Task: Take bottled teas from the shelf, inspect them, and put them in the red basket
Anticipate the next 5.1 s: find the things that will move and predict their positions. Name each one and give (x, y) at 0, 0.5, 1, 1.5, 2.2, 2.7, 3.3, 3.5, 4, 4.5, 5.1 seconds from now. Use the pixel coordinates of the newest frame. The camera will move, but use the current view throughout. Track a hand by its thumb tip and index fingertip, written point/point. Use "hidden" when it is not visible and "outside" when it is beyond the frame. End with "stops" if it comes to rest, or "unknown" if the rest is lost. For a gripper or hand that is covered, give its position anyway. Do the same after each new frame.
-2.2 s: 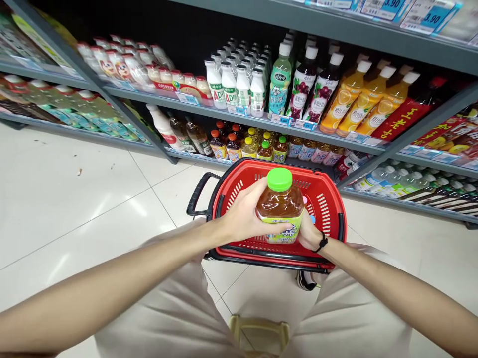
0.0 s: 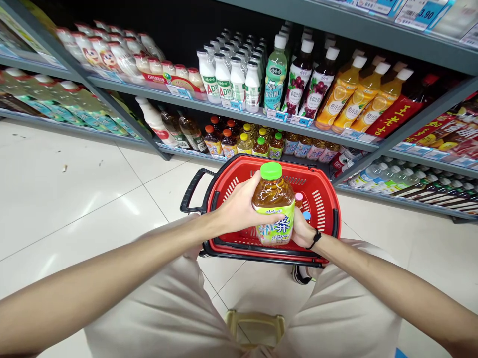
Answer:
left hand: (282, 219)/(275, 179) (282, 218)/(273, 179) (282, 224)/(270, 188) stops

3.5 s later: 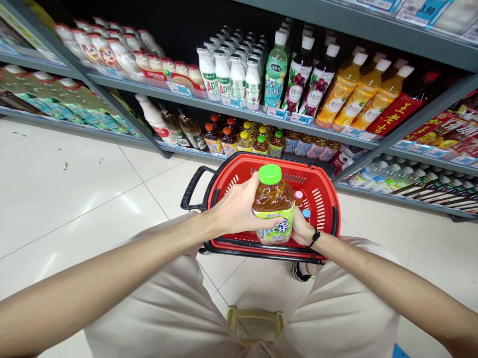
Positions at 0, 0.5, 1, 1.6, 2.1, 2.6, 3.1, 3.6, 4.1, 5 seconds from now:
green-capped Longjing tea bottle: (273, 208) (273, 208) (273, 208) (273, 208) (269, 206) (262, 194) (283, 198) (295, 200) (288, 198) (268, 192)
left hand: (281, 220)/(270, 185) (281, 220)/(269, 185) (281, 220)/(269, 185) (282, 220)/(270, 184) (280, 208)/(268, 175) (263, 168)/(259, 166) (285, 186)/(271, 170) (295, 196)/(286, 173) (288, 189)/(278, 167) (259, 144)/(276, 163)
right hand: (277, 197)/(263, 202) (278, 197)/(262, 201) (277, 196)/(260, 202) (278, 196)/(261, 204) (279, 197)/(262, 202) (271, 192)/(261, 196) (293, 181)/(273, 188) (307, 180)/(279, 193) (297, 183)/(273, 188) (284, 183)/(267, 195)

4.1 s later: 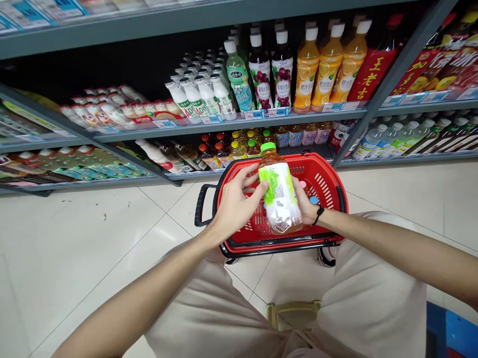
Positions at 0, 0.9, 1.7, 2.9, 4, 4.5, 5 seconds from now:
green-capped Longjing tea bottle: (279, 191) (256, 190) (279, 193) (257, 200) hidden hidden (327, 216)
left hand: (270, 183)/(259, 166) (229, 150)/(256, 162) (272, 159)/(279, 166) (243, 171)/(251, 171) unknown
right hand: (285, 174)/(264, 186) (271, 178)/(258, 194) (290, 182)/(268, 194) (269, 224)/(270, 199) (295, 210)/(296, 204) (320, 214)/(329, 209) (319, 213)/(320, 211)

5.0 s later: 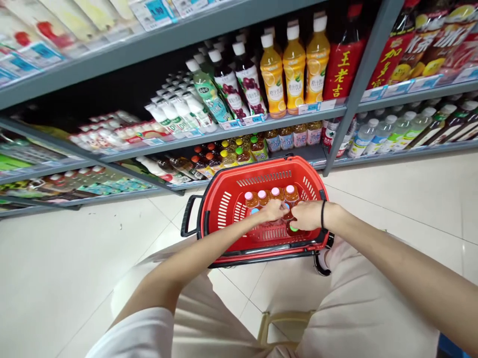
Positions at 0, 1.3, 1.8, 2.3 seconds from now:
green-capped Longjing tea bottle: (294, 228) (285, 209) (280, 220) (275, 233)
green-capped Longjing tea bottle: (243, 156) hidden (222, 156) (228, 189)
right hand: (291, 223)/(296, 220) (281, 239)/(280, 237) (277, 229)/(283, 228) (250, 177)/(237, 203)

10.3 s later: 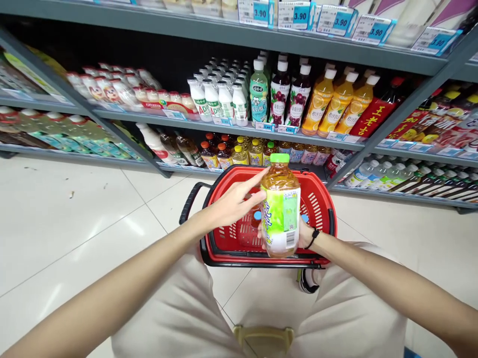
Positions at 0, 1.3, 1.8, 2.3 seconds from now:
green-capped Longjing tea bottle: hidden (259, 208) (261, 214) (262, 220)
left hand: (267, 197)/(273, 178) (250, 170)/(272, 173) (247, 176)/(271, 179) (256, 183)/(271, 191)

